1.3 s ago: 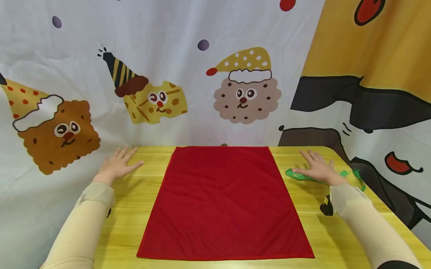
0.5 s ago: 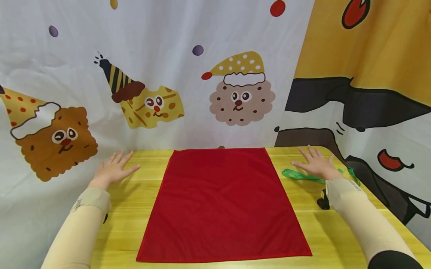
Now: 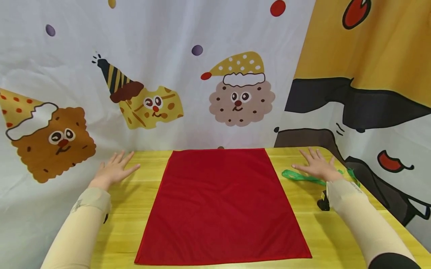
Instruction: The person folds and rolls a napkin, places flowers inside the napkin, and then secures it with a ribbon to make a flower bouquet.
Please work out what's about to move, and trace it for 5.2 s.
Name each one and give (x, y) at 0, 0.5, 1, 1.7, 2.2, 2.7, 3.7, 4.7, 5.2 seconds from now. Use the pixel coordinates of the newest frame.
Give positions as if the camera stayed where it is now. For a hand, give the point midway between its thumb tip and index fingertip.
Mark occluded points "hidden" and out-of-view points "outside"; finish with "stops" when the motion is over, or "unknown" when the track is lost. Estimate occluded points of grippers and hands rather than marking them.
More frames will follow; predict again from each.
right hand: (299, 158) (298, 160) (297, 162) (285, 171) (264, 201) (257, 225) (281, 253) (287, 255) (289, 242)

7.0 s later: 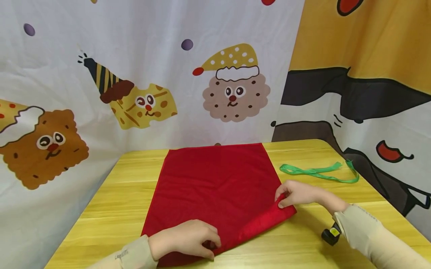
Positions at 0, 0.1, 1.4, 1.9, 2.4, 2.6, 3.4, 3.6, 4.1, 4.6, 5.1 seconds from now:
red cloth napkin: (218, 198) (218, 198) (214, 197) (214, 195) (213, 195) (213, 196) (210, 194) (209, 193) (208, 193) (206, 193) (204, 191)
left hand: (216, 258) (216, 256) (207, 243) (204, 241) (203, 240) (203, 240) (200, 236) (200, 234) (199, 232) (194, 228) (189, 223)
right hand: (280, 208) (280, 205) (259, 176) (253, 170) (250, 167) (249, 165) (240, 156) (237, 154) (232, 152) (227, 148) (222, 143)

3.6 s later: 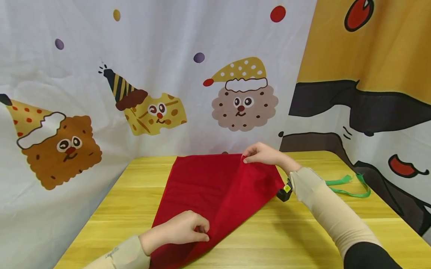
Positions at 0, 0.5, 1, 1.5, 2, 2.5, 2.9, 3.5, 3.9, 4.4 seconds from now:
red cloth napkin: (216, 200) (214, 200) (213, 199) (211, 198) (209, 197) (207, 196) (205, 196) (202, 194) (200, 194) (198, 194)
left hand: (206, 241) (205, 238) (200, 234) (195, 229) (193, 223) (188, 218) (186, 216) (182, 214) (179, 214) (175, 214)
right hand: (245, 162) (240, 159) (234, 156) (230, 151) (225, 148) (220, 145) (216, 145) (208, 143) (203, 143) (199, 142)

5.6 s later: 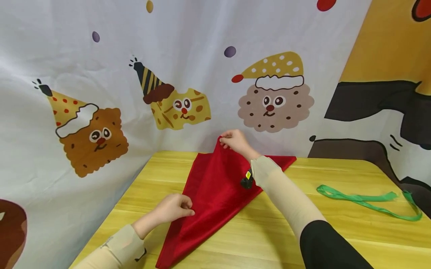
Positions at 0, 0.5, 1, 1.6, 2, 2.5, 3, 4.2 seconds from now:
left hand: (193, 214) (190, 216) (189, 218) (186, 215) (184, 212) (182, 215) (178, 215) (176, 219)
right hand: (221, 139) (220, 138) (219, 137) (218, 139) (216, 139) (212, 143) (210, 147) (204, 154)

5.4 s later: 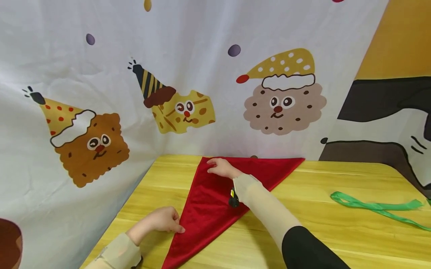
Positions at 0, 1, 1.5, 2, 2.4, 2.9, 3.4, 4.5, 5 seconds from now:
left hand: (178, 231) (174, 240) (168, 242) stops
right hand: (208, 167) (191, 235) (183, 258) (181, 266) outside outside outside (180, 268) (183, 261)

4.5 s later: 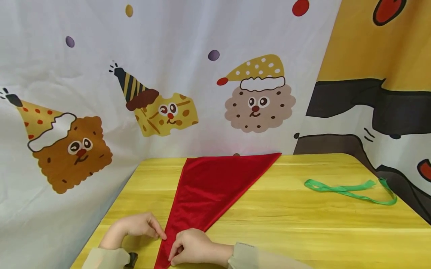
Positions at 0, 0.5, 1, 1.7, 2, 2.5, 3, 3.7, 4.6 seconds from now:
left hand: (161, 238) (161, 240) (163, 248) (166, 245) (169, 242) (171, 240) (172, 243) stops
right hand: (171, 264) (174, 256) (175, 253) (178, 242) (181, 235) (183, 239) (185, 247) (188, 247) (190, 248)

